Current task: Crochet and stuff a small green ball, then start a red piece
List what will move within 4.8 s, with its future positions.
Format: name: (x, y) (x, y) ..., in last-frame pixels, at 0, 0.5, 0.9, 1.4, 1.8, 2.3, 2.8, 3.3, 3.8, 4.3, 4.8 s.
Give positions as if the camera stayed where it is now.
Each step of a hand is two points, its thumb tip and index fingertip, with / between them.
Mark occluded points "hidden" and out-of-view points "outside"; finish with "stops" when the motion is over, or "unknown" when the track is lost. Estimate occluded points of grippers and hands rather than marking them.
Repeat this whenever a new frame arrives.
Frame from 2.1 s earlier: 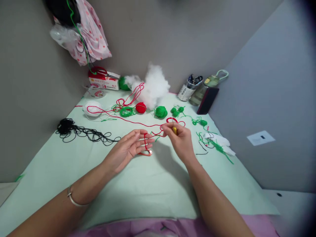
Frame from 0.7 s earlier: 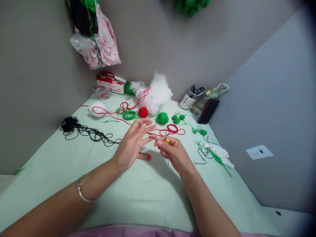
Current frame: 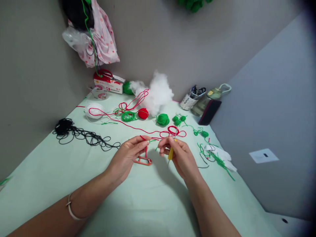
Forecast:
yellow-handled crochet hook: (171, 151) (169, 150) (171, 145) (161, 151) (167, 148) (168, 149) (180, 147) (176, 154) (175, 159) (178, 143) (172, 143)
red yarn with small crochet piece: (148, 142) (150, 144) (152, 143) (147, 149) (152, 147) (151, 145) (149, 144) (149, 144) (150, 144) (152, 146) (154, 148)
left hand: (150, 141)/(150, 140) (150, 146)/(150, 135) (151, 145)/(152, 144) (151, 144)/(150, 144) (152, 148)/(151, 147) (152, 150)/(152, 151) (149, 142)/(147, 146) (150, 142)/(148, 147) (152, 144)/(151, 150) (153, 146)/(153, 149) (155, 148)/(156, 153)
right hand: (166, 136)/(159, 147) (150, 147)/(150, 147) (158, 142)/(157, 142) (146, 153)/(148, 155) (153, 145)/(154, 146) (152, 146)/(154, 147) (181, 136)/(165, 145) (160, 149)/(158, 150) (161, 152)/(155, 149) (167, 142)/(162, 145) (164, 142)/(158, 144)

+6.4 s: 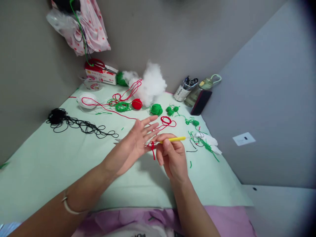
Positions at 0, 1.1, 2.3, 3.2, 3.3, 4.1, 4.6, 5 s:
yellow-handled crochet hook: (175, 140) (180, 142) (176, 148) (176, 148) (177, 146) (179, 147) (157, 174) (178, 150)
left hand: (139, 116)/(157, 120) (155, 143)/(158, 134) (155, 147)/(156, 134) (155, 148)/(156, 136) (154, 148)/(156, 137) (154, 149)/(156, 138) (154, 147)/(154, 136) (155, 148)/(156, 140)
right hand: (165, 138)/(158, 142) (170, 139)/(163, 141) (163, 145)/(157, 143) (164, 145)/(158, 145) (166, 144)/(159, 144) (168, 146)/(162, 146) (155, 157)/(147, 151) (165, 146)/(158, 146)

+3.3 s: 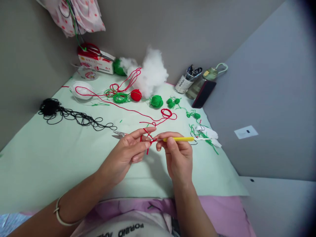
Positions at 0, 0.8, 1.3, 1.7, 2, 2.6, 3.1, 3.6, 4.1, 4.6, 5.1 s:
yellow-handled crochet hook: (179, 139) (182, 140) (158, 168) (180, 144) (181, 145) (186, 143) (189, 145) (185, 143) (184, 146) (184, 141) (159, 171)
right hand: (167, 137)/(160, 137) (170, 139)/(162, 139) (155, 151)/(146, 145) (167, 140)/(159, 139) (164, 142)/(157, 140) (175, 139)/(167, 140) (172, 142)/(164, 139) (171, 140)/(165, 138) (167, 141)/(162, 139) (171, 140)/(165, 140) (157, 153)/(148, 146)

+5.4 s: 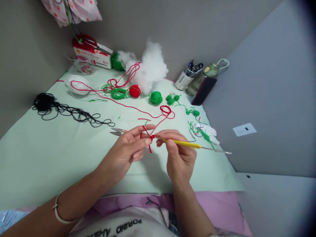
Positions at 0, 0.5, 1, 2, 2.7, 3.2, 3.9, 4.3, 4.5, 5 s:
yellow-handled crochet hook: (184, 144) (174, 156) (185, 149) (188, 138) (190, 141) (188, 143) (183, 138) (182, 138) (183, 138) (189, 142)
left hand: (154, 138)/(156, 128) (154, 137)/(157, 131) (153, 138)/(156, 132) (153, 138)/(154, 133) (153, 139)/(153, 137) (154, 139)/(154, 139) (157, 140)/(152, 122) (155, 138)/(152, 125) (155, 138)/(153, 126) (152, 138)/(155, 127)
right hand: (170, 139)/(162, 138) (162, 145)/(155, 140) (169, 141)/(162, 137) (175, 134)/(167, 135) (178, 138)/(170, 138) (174, 139)/(167, 139) (172, 136)/(165, 136) (173, 135)/(166, 137) (173, 134)/(165, 136) (173, 139)/(165, 137)

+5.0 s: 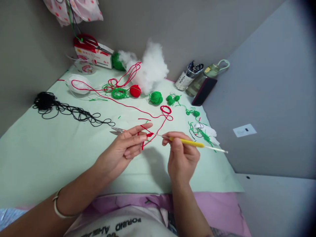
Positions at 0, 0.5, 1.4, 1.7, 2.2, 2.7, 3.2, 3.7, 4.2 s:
yellow-handled crochet hook: (188, 142) (184, 141) (182, 146) (167, 163) (182, 149) (176, 155) (188, 137) (187, 137) (190, 141)
red yarn with small crochet piece: (150, 135) (155, 138) (155, 140) (152, 138) (156, 140) (155, 140) stops
left hand: (151, 137)/(154, 127) (154, 139)/(157, 128) (157, 140)/(160, 131) (156, 138)/(158, 130) (158, 139)/(156, 125) (160, 139)/(155, 122) (154, 139)/(158, 131) (158, 139)/(161, 134) (158, 139)/(155, 128)
right hand: (172, 138)/(165, 137) (169, 138)/(163, 136) (165, 141)/(158, 138) (159, 146)/(153, 140) (166, 142)/(160, 139) (162, 142)/(158, 138) (179, 134)/(172, 136) (179, 135)/(172, 136) (180, 136)/(173, 137)

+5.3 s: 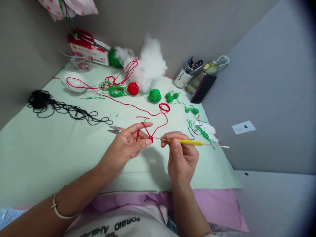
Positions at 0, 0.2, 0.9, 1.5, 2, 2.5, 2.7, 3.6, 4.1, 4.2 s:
yellow-handled crochet hook: (186, 142) (184, 143) (184, 142) (185, 138) (189, 140) (166, 160) (191, 140) (181, 140) (186, 140) (186, 140)
left hand: (156, 139)/(153, 124) (155, 140)/(153, 121) (155, 138)/(154, 122) (152, 137)/(155, 125) (153, 136)/(155, 127) (154, 136)/(156, 128) (151, 135)/(153, 126) (154, 135)/(152, 136) (152, 133)/(152, 135) (152, 133)/(153, 135)
right hand: (174, 139)/(166, 139) (171, 139)/(164, 139) (169, 140)/(162, 138) (174, 137)/(165, 138) (172, 139)/(163, 137) (159, 144)/(153, 138) (176, 138)/(168, 137) (167, 136)/(161, 135) (173, 136)/(166, 136) (173, 136)/(166, 136)

